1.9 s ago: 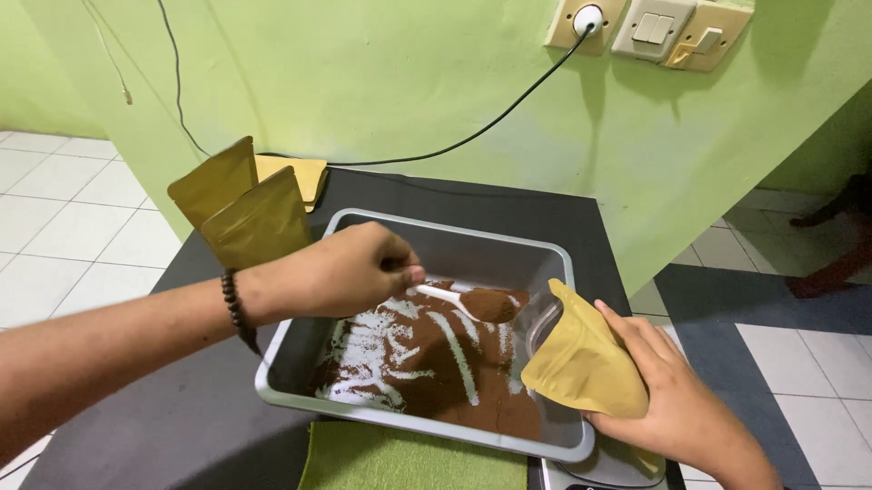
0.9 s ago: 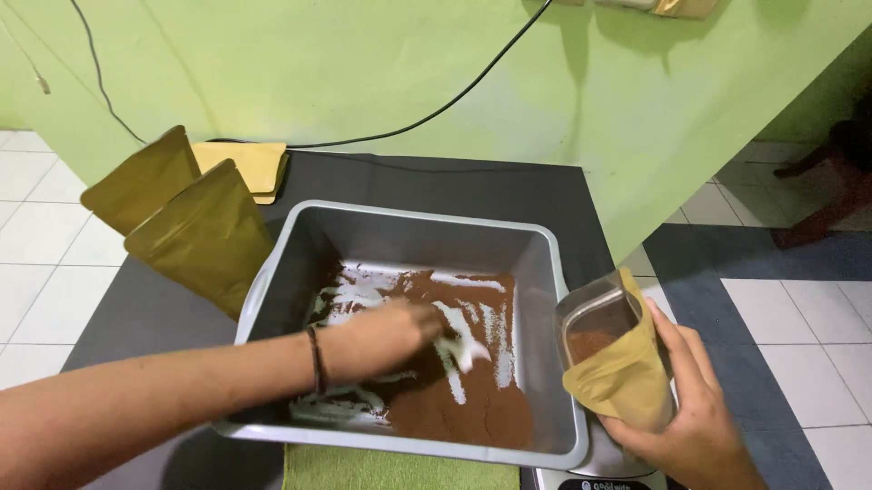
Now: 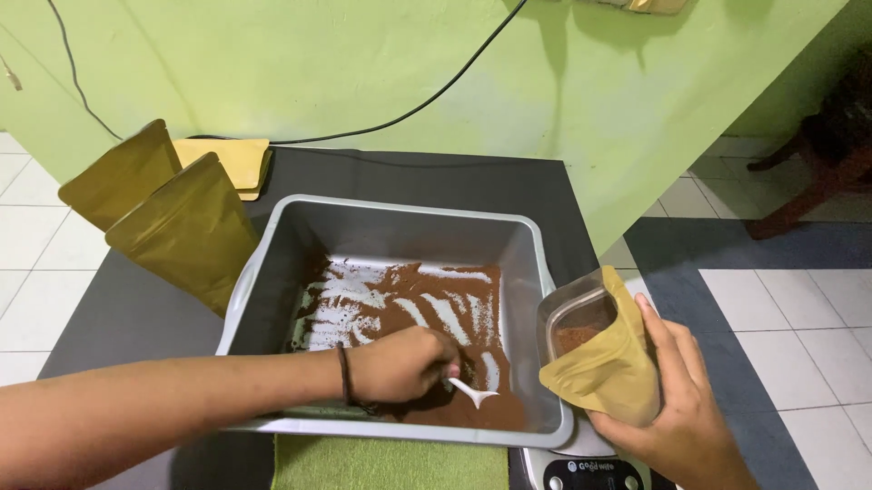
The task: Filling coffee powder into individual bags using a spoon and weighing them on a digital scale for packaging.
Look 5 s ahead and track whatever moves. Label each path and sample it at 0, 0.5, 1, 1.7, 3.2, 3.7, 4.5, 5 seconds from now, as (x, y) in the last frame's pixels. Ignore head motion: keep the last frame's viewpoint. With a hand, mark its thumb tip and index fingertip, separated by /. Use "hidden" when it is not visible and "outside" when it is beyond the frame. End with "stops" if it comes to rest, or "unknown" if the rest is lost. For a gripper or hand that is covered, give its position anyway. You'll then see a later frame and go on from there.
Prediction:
white plastic spoon: (467, 391) (425, 327) (509, 303) (405, 282) (444, 292) (475, 397) (498, 300) (353, 294)
kraft paper pouch: (601, 354) (568, 335) (556, 326) (654, 368) (649, 381) (640, 366) (565, 336) (613, 354)
left hand: (447, 375)/(448, 385) (395, 308)/(388, 332) (444, 327)/(459, 318) (370, 277)/(369, 284) (405, 306)/(430, 290) (455, 379)/(454, 386) (454, 303)/(442, 317) (300, 306)/(325, 303)
right hand: (589, 415)/(638, 297) (579, 398)/(588, 273) (557, 395)/(564, 263) (609, 401)/(659, 348) (599, 428)/(678, 348) (596, 401)/(650, 340) (566, 396)/(559, 279) (591, 401)/(616, 335)

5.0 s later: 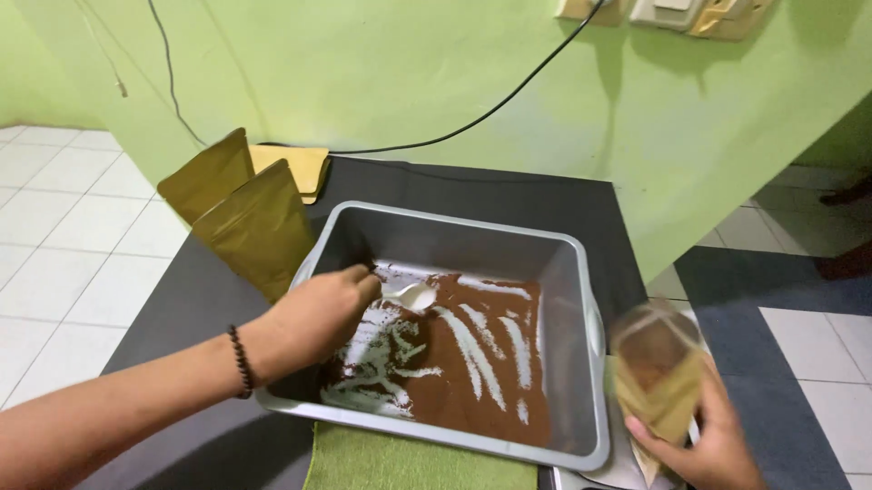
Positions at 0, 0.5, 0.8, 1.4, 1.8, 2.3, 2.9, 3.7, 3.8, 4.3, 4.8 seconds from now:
white plastic spoon: (398, 298) (470, 408) (478, 368) (600, 341) (552, 271) (514, 295) (485, 293) (500, 416) (501, 413) (457, 331) (580, 347)
kraft paper pouch: (657, 381) (682, 395) (635, 378) (622, 365) (665, 382) (701, 411) (688, 409) (703, 416) (689, 390) (627, 362) (629, 367)
left hand: (348, 305)/(372, 304) (451, 398)/(451, 405) (447, 356)/(445, 373) (546, 374)/(546, 364) (487, 283)/(504, 272) (481, 294)/(481, 291) (468, 299)/(450, 301) (480, 395)/(480, 404) (473, 388)/(473, 403) (428, 317)/(411, 349) (552, 368)/(531, 366)
right hand: (631, 427)/(661, 362) (639, 438)/(690, 378) (621, 432)/(651, 322) (608, 423)/(629, 307) (610, 426)/(682, 365) (673, 478)/(756, 395) outside/(785, 450) (629, 452)/(699, 376) (630, 436)/(692, 381) (618, 424)/(645, 315) (605, 424)/(634, 322)

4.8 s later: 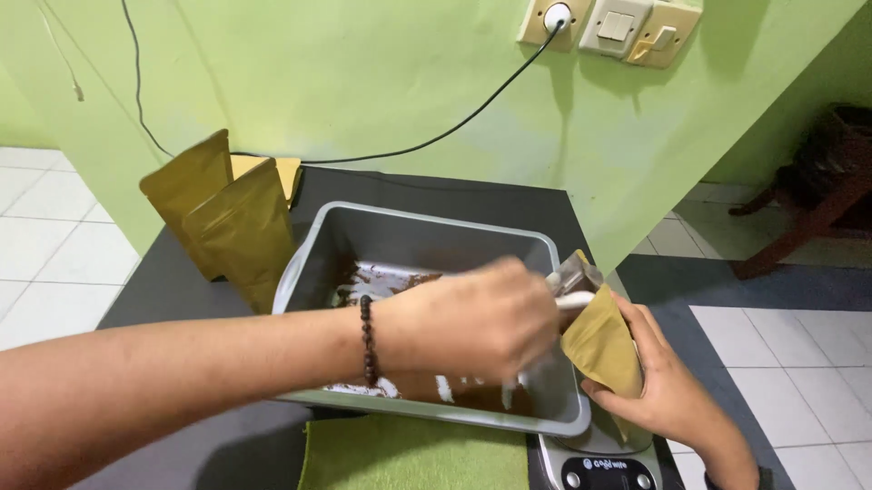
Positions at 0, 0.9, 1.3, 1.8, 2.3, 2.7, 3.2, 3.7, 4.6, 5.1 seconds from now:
white plastic spoon: (568, 301) (468, 279) (461, 285) (472, 284) (499, 297) (532, 313) (435, 279) (286, 341) (272, 357) (272, 357)
kraft paper pouch: (599, 335) (672, 385) (668, 386) (661, 380) (591, 341) (578, 337) (647, 336) (654, 351) (652, 351) (729, 456)
left hand: (545, 322)/(527, 322) (435, 284)/(428, 282) (425, 287)/(426, 284) (420, 289)/(437, 283) (526, 310)/(536, 309) (521, 293)/(504, 283) (389, 286)/(401, 286) (258, 336)/(252, 307) (267, 346)/(230, 297) (262, 387)/(220, 366)
right hand: (583, 386)/(602, 294) (653, 454)/(685, 361) outside/(757, 389) (616, 423)/(650, 360) (594, 406)/(623, 297) (580, 400)/(609, 292) (608, 377)/(649, 326) (628, 402)/(663, 343) (695, 334)/(686, 308) (794, 434)/(810, 389)

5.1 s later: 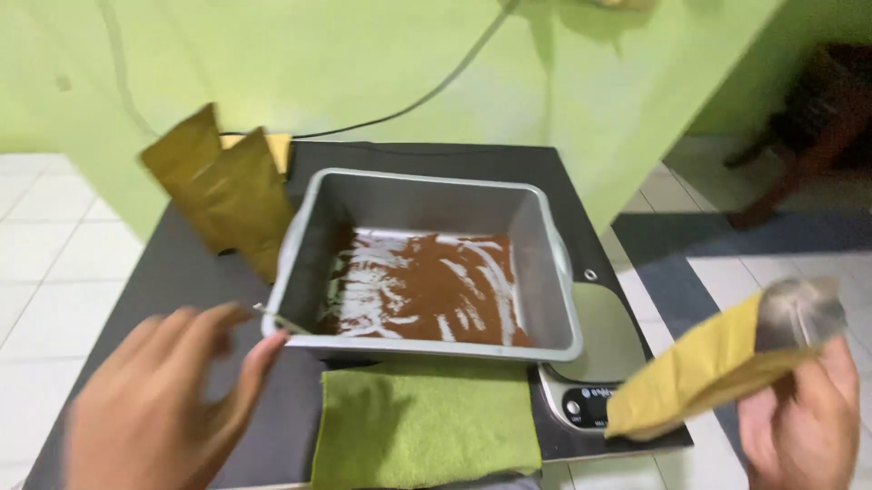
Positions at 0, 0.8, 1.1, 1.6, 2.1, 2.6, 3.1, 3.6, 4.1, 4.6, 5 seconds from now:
kraft paper pouch: (715, 361) (448, 404) (449, 386) (460, 384) (455, 374) (457, 379) (456, 369) (454, 384) (455, 394) (408, 457) (356, 458)
left hand: (280, 330)/(239, 314) (403, 392)/(384, 400) (405, 379)/(413, 373) (407, 424)/(402, 391) (387, 415)/(379, 388) (389, 412)/(370, 404) (388, 415)/(368, 404) (390, 416)/(374, 401) (478, 446)/(443, 346) (422, 397)/(389, 410) (334, 446)/(299, 455)
right hand: (773, 333)/(787, 291) (508, 380)/(503, 380) (510, 384)/(506, 393) (501, 397)/(501, 376) (492, 404)/(487, 390) (495, 408)/(487, 397) (493, 411)/(487, 398) (487, 411)/(480, 397) (489, 368)/(487, 372) (429, 391)/(432, 396) (370, 423)/(375, 431)

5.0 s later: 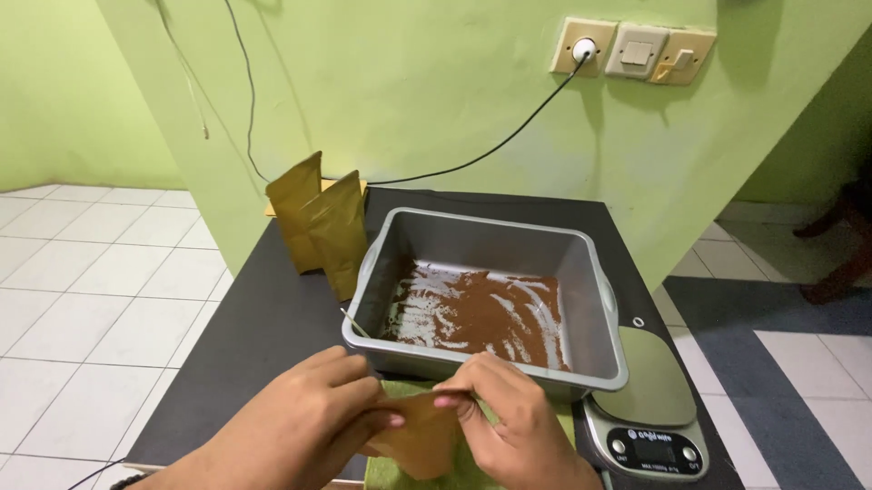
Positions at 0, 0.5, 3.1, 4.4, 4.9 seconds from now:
kraft paper pouch: (420, 431) (367, 452) (236, 304) stops
kraft paper pouch: (293, 207) (293, 207) hidden (445, 386) (450, 402)
left hand: (402, 420)/(373, 425) (328, 461)/(270, 468) (166, 376)/(83, 331) (415, 450)/(442, 421) (415, 416)/(411, 420)
right hand: (435, 399)/(438, 407) (403, 408)/(414, 422) unknown

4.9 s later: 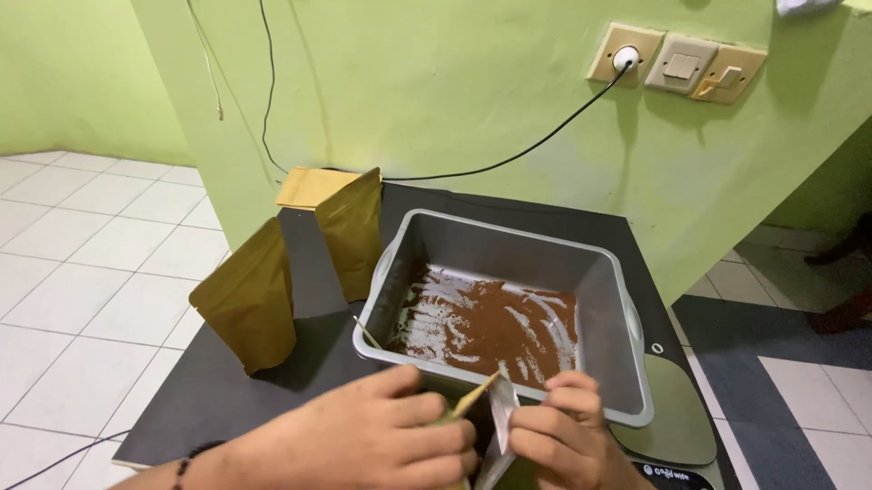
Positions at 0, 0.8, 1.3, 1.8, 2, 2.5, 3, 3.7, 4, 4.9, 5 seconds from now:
kraft paper pouch: (484, 436) (468, 433) (452, 431) (472, 406) (482, 396) (547, 301) (538, 274) (622, 274) (613, 256) (610, 259) (600, 262)
left hand: (454, 456)/(446, 457) (429, 417)/(451, 418) (430, 426)/(438, 415) (379, 472)/(381, 414) (473, 478)/(397, 381) (547, 313)/(520, 271) (535, 287)/(525, 244) (612, 311)/(633, 201) (673, 289)/(605, 174) (604, 237)/(577, 201) (595, 231)/(556, 194)
right hand: (540, 483)/(511, 443) (524, 431)/(511, 420) outside/(435, 443) (509, 398)/(485, 346) (527, 375)/(484, 332) (471, 465)/(480, 418) (480, 436)/(500, 395) (565, 321)/(627, 235) (547, 289)/(601, 230) (558, 272)/(590, 231) (560, 271)/(589, 234)

